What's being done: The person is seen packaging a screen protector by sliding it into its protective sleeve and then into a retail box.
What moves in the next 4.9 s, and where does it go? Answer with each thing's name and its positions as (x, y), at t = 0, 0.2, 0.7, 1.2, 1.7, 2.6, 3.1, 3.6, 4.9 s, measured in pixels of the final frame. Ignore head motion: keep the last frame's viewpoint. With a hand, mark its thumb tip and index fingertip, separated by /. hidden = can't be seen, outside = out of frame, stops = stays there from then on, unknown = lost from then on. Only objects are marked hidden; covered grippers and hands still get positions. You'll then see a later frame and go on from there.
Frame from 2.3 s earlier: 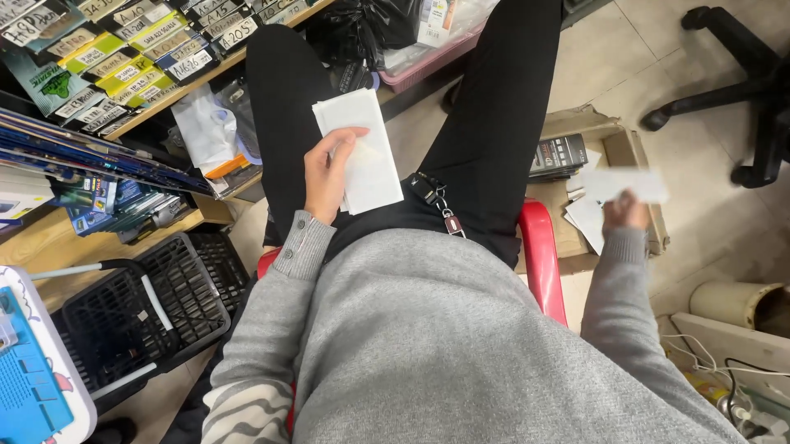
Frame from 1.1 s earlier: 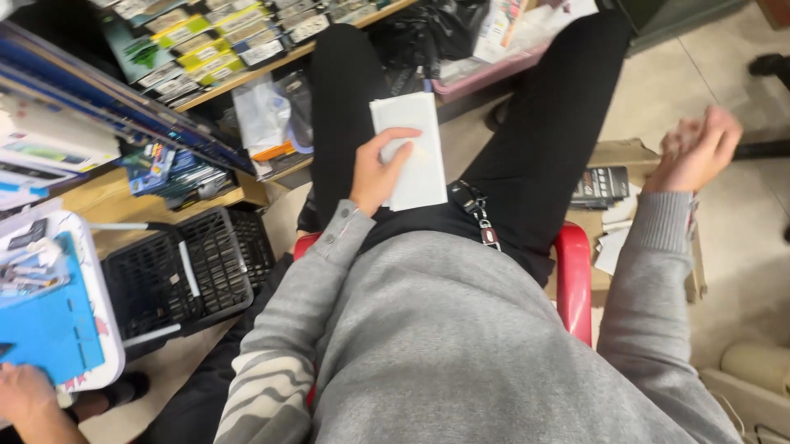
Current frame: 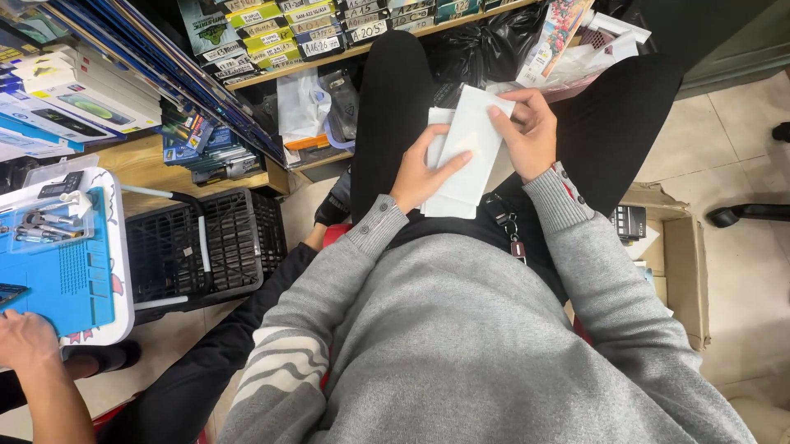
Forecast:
white paper sleeve: (474, 146) (469, 156) (471, 166) (477, 163) (477, 159) (466, 168) (456, 160) (460, 161) (462, 164)
black screen protector with gold logo: hidden hidden hidden (510, 110) (553, 83) (491, 116) (474, 100) (484, 104) (492, 107)
left hand: (470, 154)/(455, 129) (473, 163)/(459, 137) (473, 171)/(463, 146) (475, 165)/(469, 159) (467, 159)/(468, 160) (466, 158)/(470, 152) (459, 142)/(459, 144) (460, 147)/(461, 141) (458, 149)/(459, 151)
right hand: (493, 106)/(501, 93) (494, 104)/(496, 96) (488, 118)/(483, 118) (519, 94)/(512, 94) (584, 73)/(577, 75) (509, 103)/(531, 63) (475, 136)/(461, 106) (484, 127)/(472, 147) (471, 146)/(449, 134)

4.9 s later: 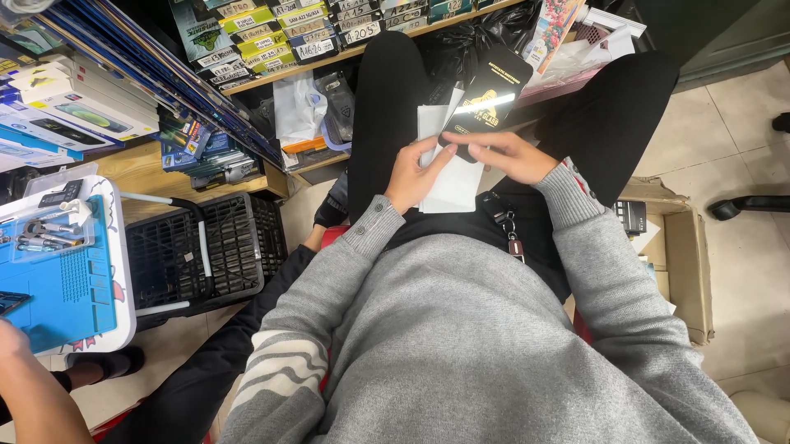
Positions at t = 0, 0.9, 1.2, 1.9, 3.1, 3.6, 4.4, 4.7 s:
left hand: (454, 147)/(455, 149) (450, 145)/(458, 137) (452, 146)/(440, 167) (453, 141)/(455, 142) (454, 147)/(438, 170) (447, 141)/(447, 152) (454, 148)/(454, 161) (448, 145)/(449, 149)
right hand: (466, 144)/(444, 132) (466, 154)/(446, 124) (482, 132)/(459, 122) (470, 129)/(463, 93) (528, 85)/(528, 50) (470, 155)/(449, 131) (482, 124)/(484, 77) (462, 154)/(446, 131)

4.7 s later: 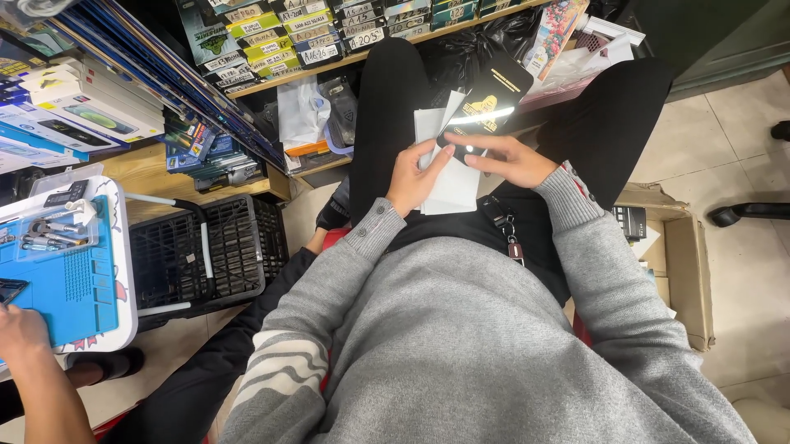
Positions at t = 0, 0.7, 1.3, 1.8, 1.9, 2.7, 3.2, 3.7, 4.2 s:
left hand: (449, 149)/(450, 154) (453, 146)/(455, 146) (454, 143)/(455, 141) (450, 146)/(437, 165) (451, 146)/(456, 150) (453, 139)/(455, 141) (452, 149)/(456, 155) (450, 145)/(456, 148) (450, 139)/(452, 143)
right hand: (463, 158)/(447, 136) (480, 129)/(476, 83) (489, 128)/(471, 124) (515, 99)/(521, 61) (507, 107)/(499, 78) (479, 130)/(478, 163) (526, 90)/(517, 63) (486, 124)/(477, 90) (471, 149)/(452, 132)

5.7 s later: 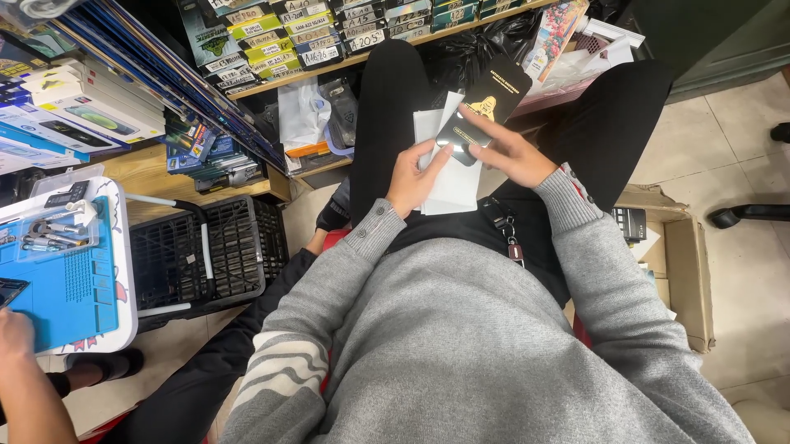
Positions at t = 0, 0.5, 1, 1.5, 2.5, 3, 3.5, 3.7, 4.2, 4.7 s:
white paper sleeve: (458, 165) (459, 166) (458, 164) (460, 170) (460, 176) (460, 178) stops
black screen protector with gold logo: (484, 110) (487, 111) (486, 109) (486, 117) (526, 80) (515, 87) (495, 108) (492, 112) (488, 117) (474, 123)
left hand: (457, 148)/(458, 145) (457, 148)/(458, 144) (450, 147)/(438, 162) (448, 140)/(452, 137) (452, 149)/(455, 158) (453, 149)/(455, 154) (460, 149)/(461, 156) (456, 153)/(462, 157) (455, 152)/(459, 163) (459, 148)/(459, 155)
right hand: (470, 146)/(460, 108) (478, 147)/(462, 131) (512, 100)/(519, 72) (492, 127)/(488, 120) (531, 88)/(539, 71) (518, 99)/(524, 82) (497, 120)/(495, 111) (497, 117)/(517, 76) (500, 115)/(519, 72) (492, 131)/(493, 103)

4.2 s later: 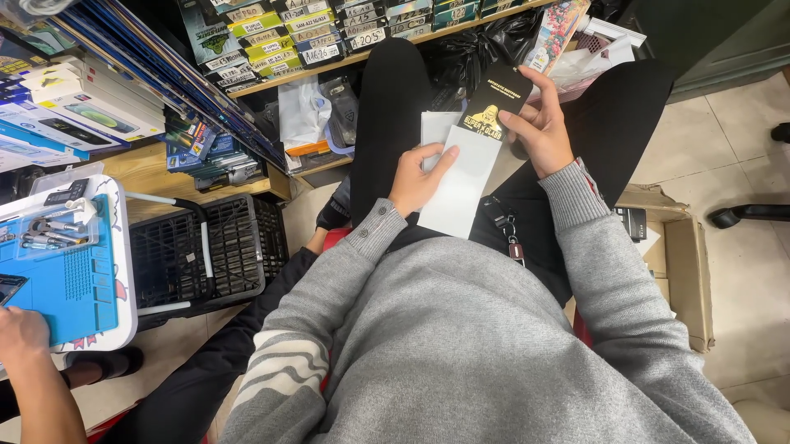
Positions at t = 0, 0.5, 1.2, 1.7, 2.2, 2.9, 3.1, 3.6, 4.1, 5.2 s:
stack of white sleeves: (438, 150) (436, 151) (432, 149) (432, 149) (440, 165) (445, 161) (449, 159) (452, 160) (456, 159) (444, 155)
white paper sleeve: (459, 181) (458, 181) (456, 178) (457, 177) (473, 151) (720, 156) (693, 241) (637, 312) (640, 305) hidden
black screen protector with gold logo: (489, 116) (475, 122) (471, 122) hidden hidden hidden hidden hidden hidden hidden
left hand: (456, 151)/(460, 163) (460, 147)/(459, 155) (454, 143)/(458, 150) (454, 143)/(458, 150) (456, 147)/(456, 148) (443, 144)/(457, 147) (449, 142)/(461, 147) (453, 143)/(463, 149) (456, 143)/(466, 146) (466, 155)/(466, 140)
right hand: (501, 115)/(520, 71) (493, 131)/(495, 102) (477, 151)/(473, 110) (480, 148)/(475, 121) (492, 122)/(490, 101) (725, 164)/(732, 151) (685, 245)/(701, 242) (626, 316)/(626, 318) (620, 300)/(633, 312) (476, 125)/(480, 113)

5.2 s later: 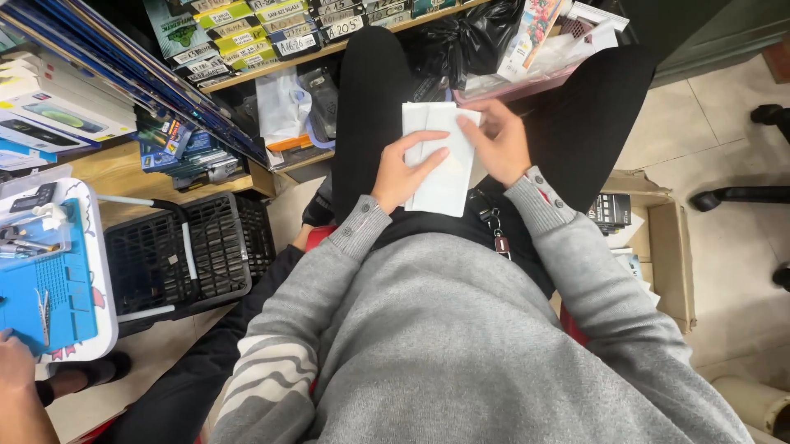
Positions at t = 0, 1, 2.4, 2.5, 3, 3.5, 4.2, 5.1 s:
black screen protector with gold logo: hidden hidden (522, 97) (501, 106) (485, 114) (470, 106) (459, 95) (469, 105)
left hand: (449, 150)/(449, 135) (462, 165)/(454, 150) (451, 155)/(418, 172) (450, 154)/(428, 169) (447, 154)/(441, 169) (441, 146)/(435, 164) (437, 138)/(439, 142) (442, 147)/(447, 153)
right hand: (459, 119)/(462, 106) (471, 120)/(464, 122) (551, 75)/(543, 72) (528, 82)/(523, 96) (501, 100)/(495, 103) (499, 100)/(524, 53) (459, 147)/(438, 131) (463, 129)/(468, 80)

